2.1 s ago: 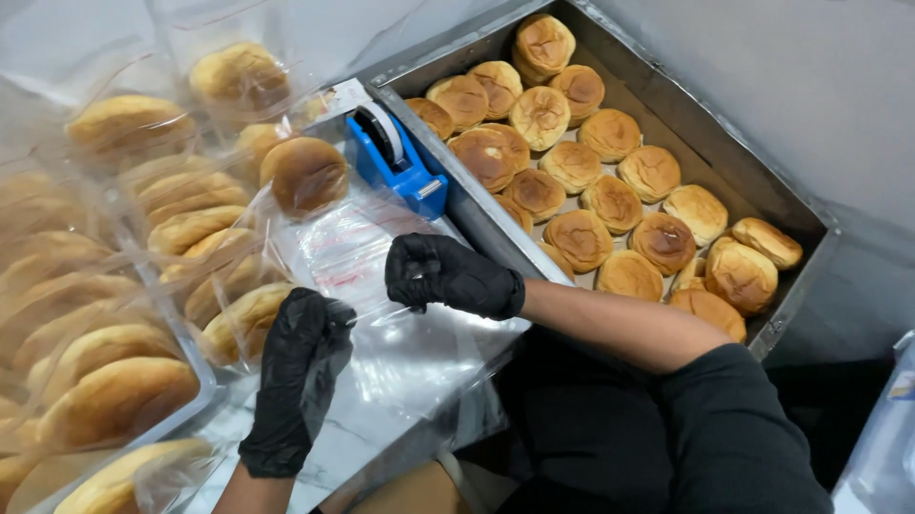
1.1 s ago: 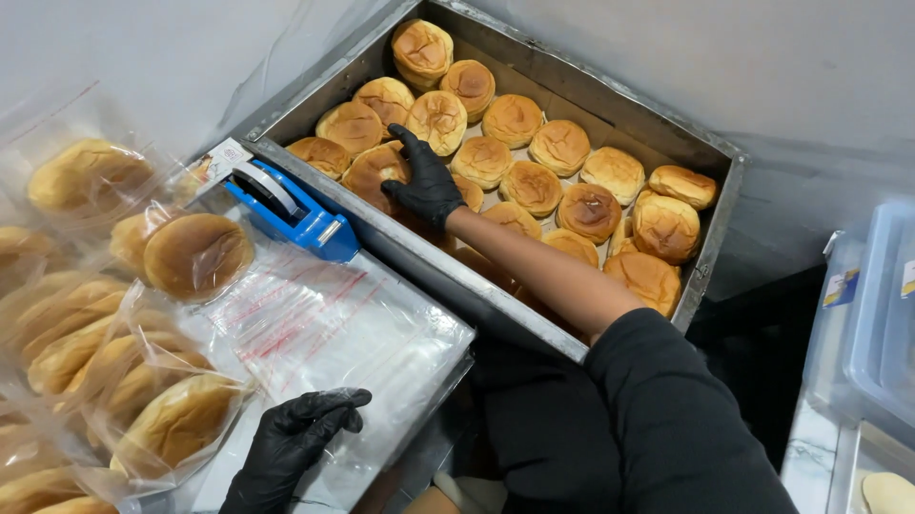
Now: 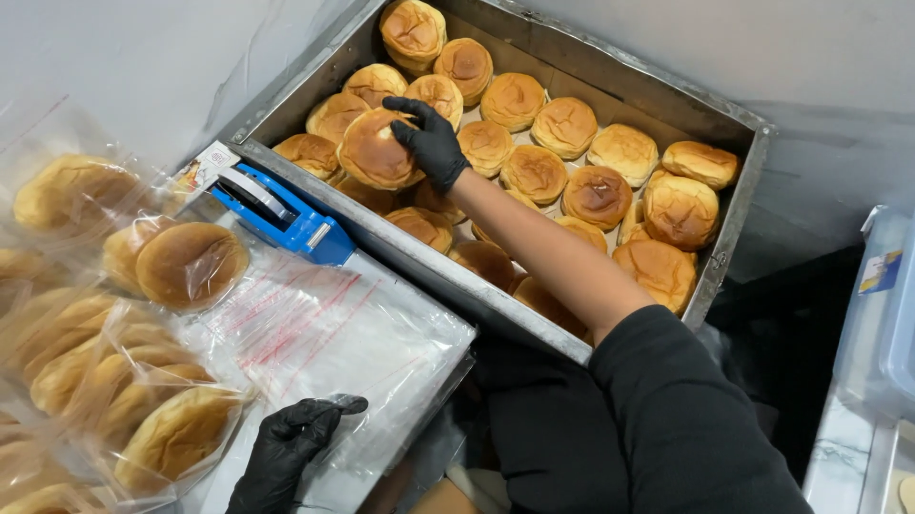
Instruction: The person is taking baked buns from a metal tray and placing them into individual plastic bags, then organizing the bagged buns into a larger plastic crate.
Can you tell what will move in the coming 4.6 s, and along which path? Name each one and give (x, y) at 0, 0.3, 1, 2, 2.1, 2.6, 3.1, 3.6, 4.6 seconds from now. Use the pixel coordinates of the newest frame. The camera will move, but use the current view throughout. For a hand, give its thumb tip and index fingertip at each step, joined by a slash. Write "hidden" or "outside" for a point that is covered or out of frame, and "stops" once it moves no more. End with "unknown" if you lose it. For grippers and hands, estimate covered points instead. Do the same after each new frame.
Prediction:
dark-topped bun with a pale spot: (380, 148) (363, 188) (365, 191) (376, 150) (398, 136) (390, 164) stops
golden round bun: (396, 149) (396, 149) (396, 157) (480, 128) (480, 128) (480, 128) (470, 148) (426, 130) (223, 382)
clear plastic bag: (369, 433) (370, 436) (373, 436) (374, 435) (375, 434) (374, 433) (341, 422) (310, 428) (306, 429)
left hand: (335, 416)/(356, 407) (335, 419)/(355, 409) (340, 423)/(361, 411) (341, 423)/(362, 413) (342, 422)/(364, 412) (342, 419)/(363, 407) (306, 409)/(323, 395) (265, 405)/(267, 396) (273, 393)/(275, 386)
right hand: (394, 125)/(387, 104) (368, 159)/(364, 148) (400, 165)/(411, 125) (385, 140)/(392, 116) (403, 141)/(409, 104) (406, 144)/(402, 106) (463, 145)/(477, 87) (422, 136)/(430, 101) (278, 427)/(215, 337)

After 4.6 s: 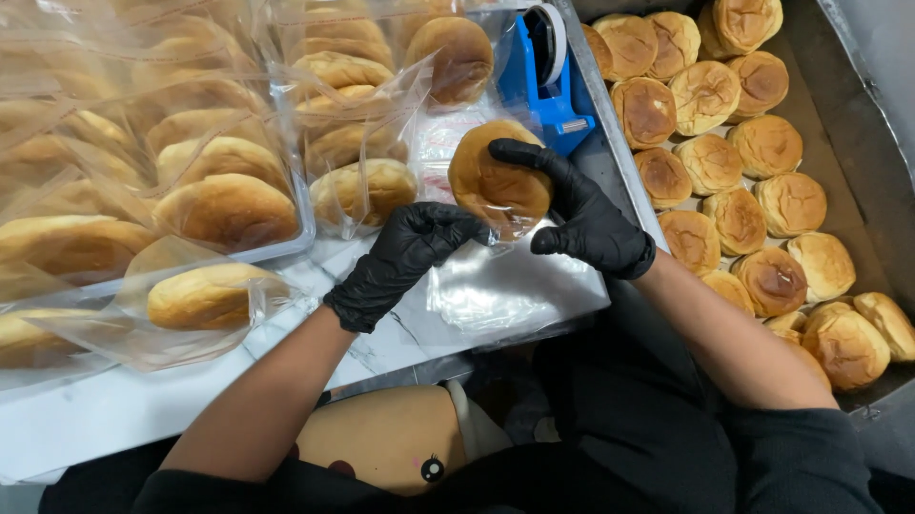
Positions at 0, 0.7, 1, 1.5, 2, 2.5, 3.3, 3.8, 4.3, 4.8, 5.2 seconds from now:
golden round bun: (500, 177) (525, 163) (518, 180) (520, 188) (535, 209) (507, 203) (519, 218) (519, 264) (508, 177) (486, 194) (477, 205)
clear plastic bag: (497, 266) (505, 260) (504, 272) (505, 271) (507, 282) (504, 280) (517, 272) (507, 294) (498, 186) (485, 194) (479, 203)
left hand: (479, 218)/(481, 213) (469, 230)/(470, 230) (473, 220)/(474, 212) (467, 212)/(469, 199) (464, 207)/(468, 193) (445, 191)/(451, 193) (460, 202)/(461, 212) (461, 188)/(462, 193) (456, 195)/(467, 163) (476, 207)/(473, 171) (474, 207)/(470, 173)
right hand: (506, 247)/(504, 136) (523, 206)/(532, 128) (529, 212)/(525, 136) (519, 231)/(518, 146) (536, 198)/(524, 144) (555, 274)/(518, 134) (537, 187)/(530, 183) (524, 239)/(524, 211) (547, 161)/(557, 141) (530, 194)/(540, 160) (522, 190)/(522, 181)

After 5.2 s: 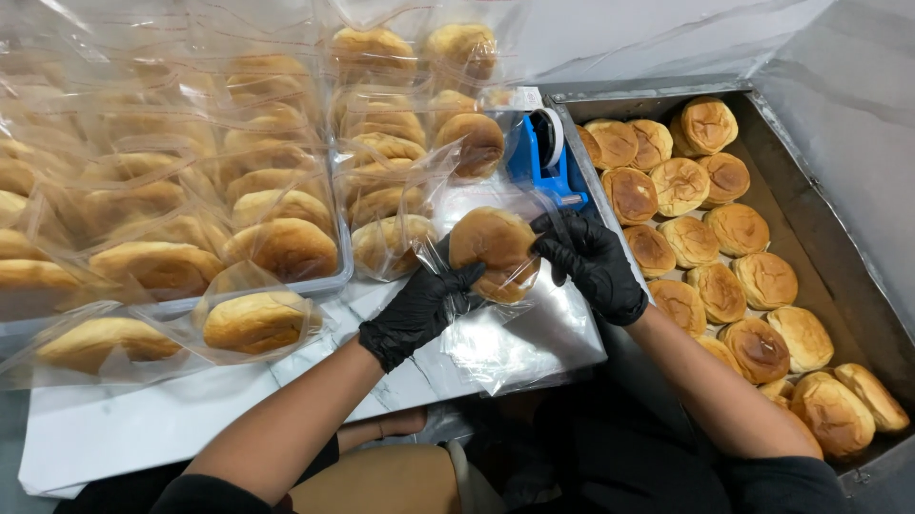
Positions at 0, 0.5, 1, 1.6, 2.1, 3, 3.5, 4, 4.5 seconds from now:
golden round bun: (493, 254) (489, 252) (490, 252) (479, 263) (472, 269) (479, 281) (500, 248) (499, 242) (484, 240)
clear plastic bag: (495, 254) (502, 250) (506, 251) (502, 258) (499, 262) (508, 275) (524, 250) (526, 243) (510, 239)
left hand: (490, 257)/(487, 230) (483, 259)/(478, 235) (480, 249)/(479, 222) (474, 237)/(483, 218) (469, 241)/(479, 228) (486, 260)/(491, 240) (487, 253)/(486, 222) (477, 245)/(491, 223) (476, 240)/(482, 218)
right hand: (531, 244)/(531, 238) (527, 272)/(521, 228) (548, 242)/(541, 229) (541, 251)/(529, 235) (545, 246)/(521, 241) (520, 265)/(510, 251) (521, 254)/(528, 258) (519, 251)/(528, 242) (535, 253)/(528, 245)

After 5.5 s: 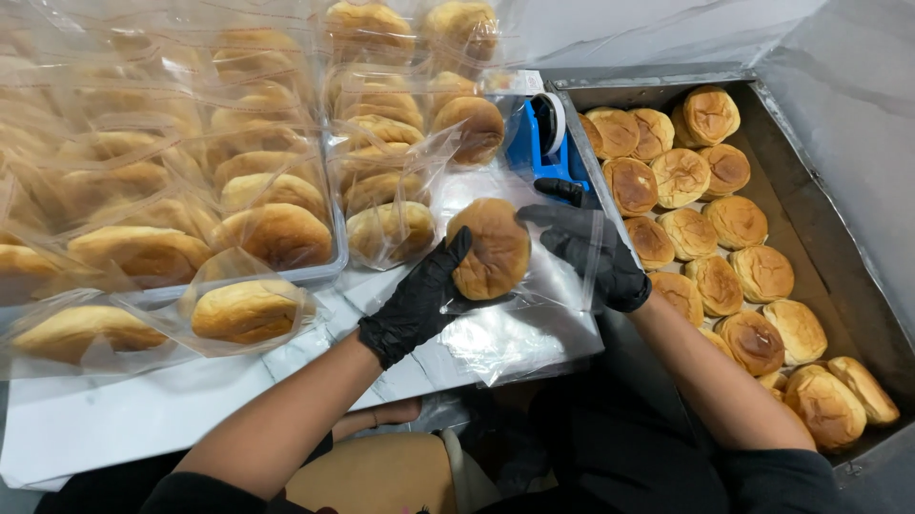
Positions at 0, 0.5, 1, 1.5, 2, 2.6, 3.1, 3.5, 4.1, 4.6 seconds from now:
golden round bun: (488, 248) (490, 251) (479, 246) (489, 251) (493, 244) (518, 237) (521, 257) (511, 259) (512, 266) (521, 250)
clear plastic bag: (519, 251) (520, 248) (512, 241) (515, 240) (521, 229) (539, 214) (526, 237) (514, 236) (514, 247) (520, 238)
left hand: (481, 223)/(495, 229) (490, 244)/(494, 228) (483, 229)/(487, 218) (463, 225)/(486, 236) (455, 221)/(478, 209) (444, 203)/(467, 191) (467, 215)/(483, 199) (473, 213)/(481, 207) (483, 232)/(492, 215) (493, 241)/(496, 225)
right hand: (531, 244)/(519, 215) (536, 236)/(528, 193) (645, 203)/(550, 195) (562, 247)/(572, 225) (539, 261)/(533, 234) (534, 246)/(535, 229) (529, 264)/(539, 233) (556, 240)/(546, 228) (555, 227)/(556, 213) (565, 233)/(569, 220)

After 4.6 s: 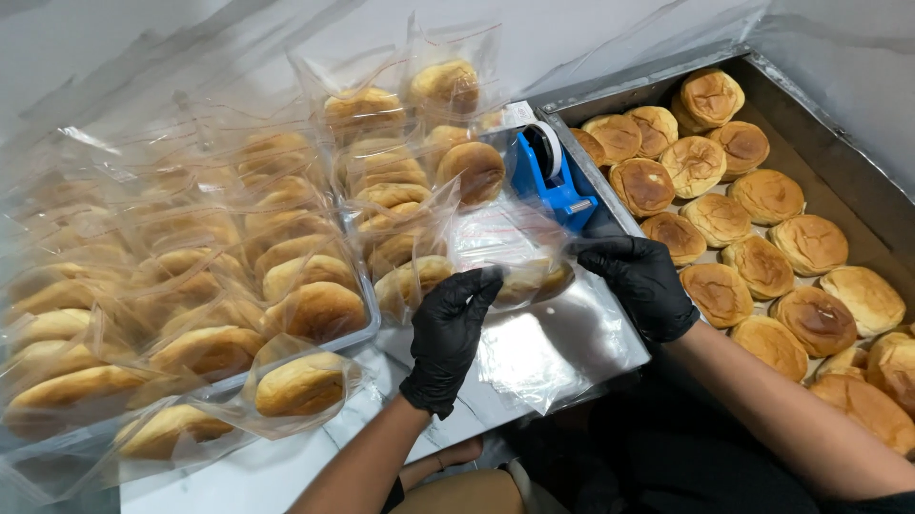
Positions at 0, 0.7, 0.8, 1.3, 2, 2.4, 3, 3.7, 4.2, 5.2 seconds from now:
golden round bun: (530, 283) (524, 278) (525, 279) (527, 279) (538, 276) (529, 292) (537, 315) (501, 434) (397, 505) (397, 451)
clear plastic bag: (528, 271) (523, 273) (525, 274) (525, 275) (534, 274) (527, 292) (536, 314) (502, 428) (400, 494) (399, 446)
left hand: (500, 281)/(500, 266) (475, 281)/(477, 278) (474, 281)/(477, 280) (478, 280)/(465, 261) (514, 308)/(531, 283) (510, 310)/(515, 280) (490, 305)/(510, 282) (399, 419)/(394, 405) (458, 482)/(459, 456) (463, 447)/(454, 404)
right hand: (571, 257)/(573, 242) (569, 262)/(561, 258) (569, 263)/(563, 261) (571, 262)/(573, 258) (574, 262)/(580, 239) (525, 326)/(522, 265) (538, 302)/(533, 272) (519, 392)/(502, 340) (434, 405)/(432, 377) (439, 349)/(453, 318)

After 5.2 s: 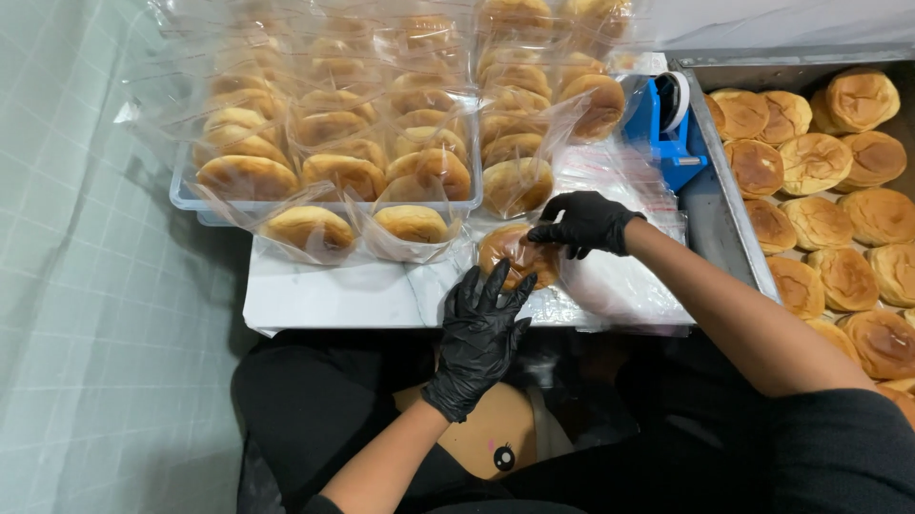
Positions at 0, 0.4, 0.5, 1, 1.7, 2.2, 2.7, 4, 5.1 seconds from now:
golden round bun: (518, 257) (513, 253) (500, 266) stops
clear plastic bag: (515, 260) (508, 256) (496, 275) stops
pale bun in a clear bag: (412, 226) (412, 226) (412, 226) (408, 226) (455, 269) (420, 235) (420, 257) (423, 278) (419, 276)
left hand: (529, 318)/(535, 279) (455, 309)/(447, 276) (417, 297)/(400, 266) (390, 284)/(351, 249) (412, 266)/(411, 247) (384, 233)/(377, 221) (387, 289)/(380, 278) (431, 330)/(455, 308) (412, 286)/(400, 254)
right hand: (529, 238)/(544, 221) (519, 251)/(521, 234) (491, 247)/(489, 221) (447, 210)/(446, 191) (484, 209)/(477, 209) (460, 206)/(464, 203) (460, 261)/(456, 251) (455, 273)/(473, 275) (429, 284)/(418, 245)

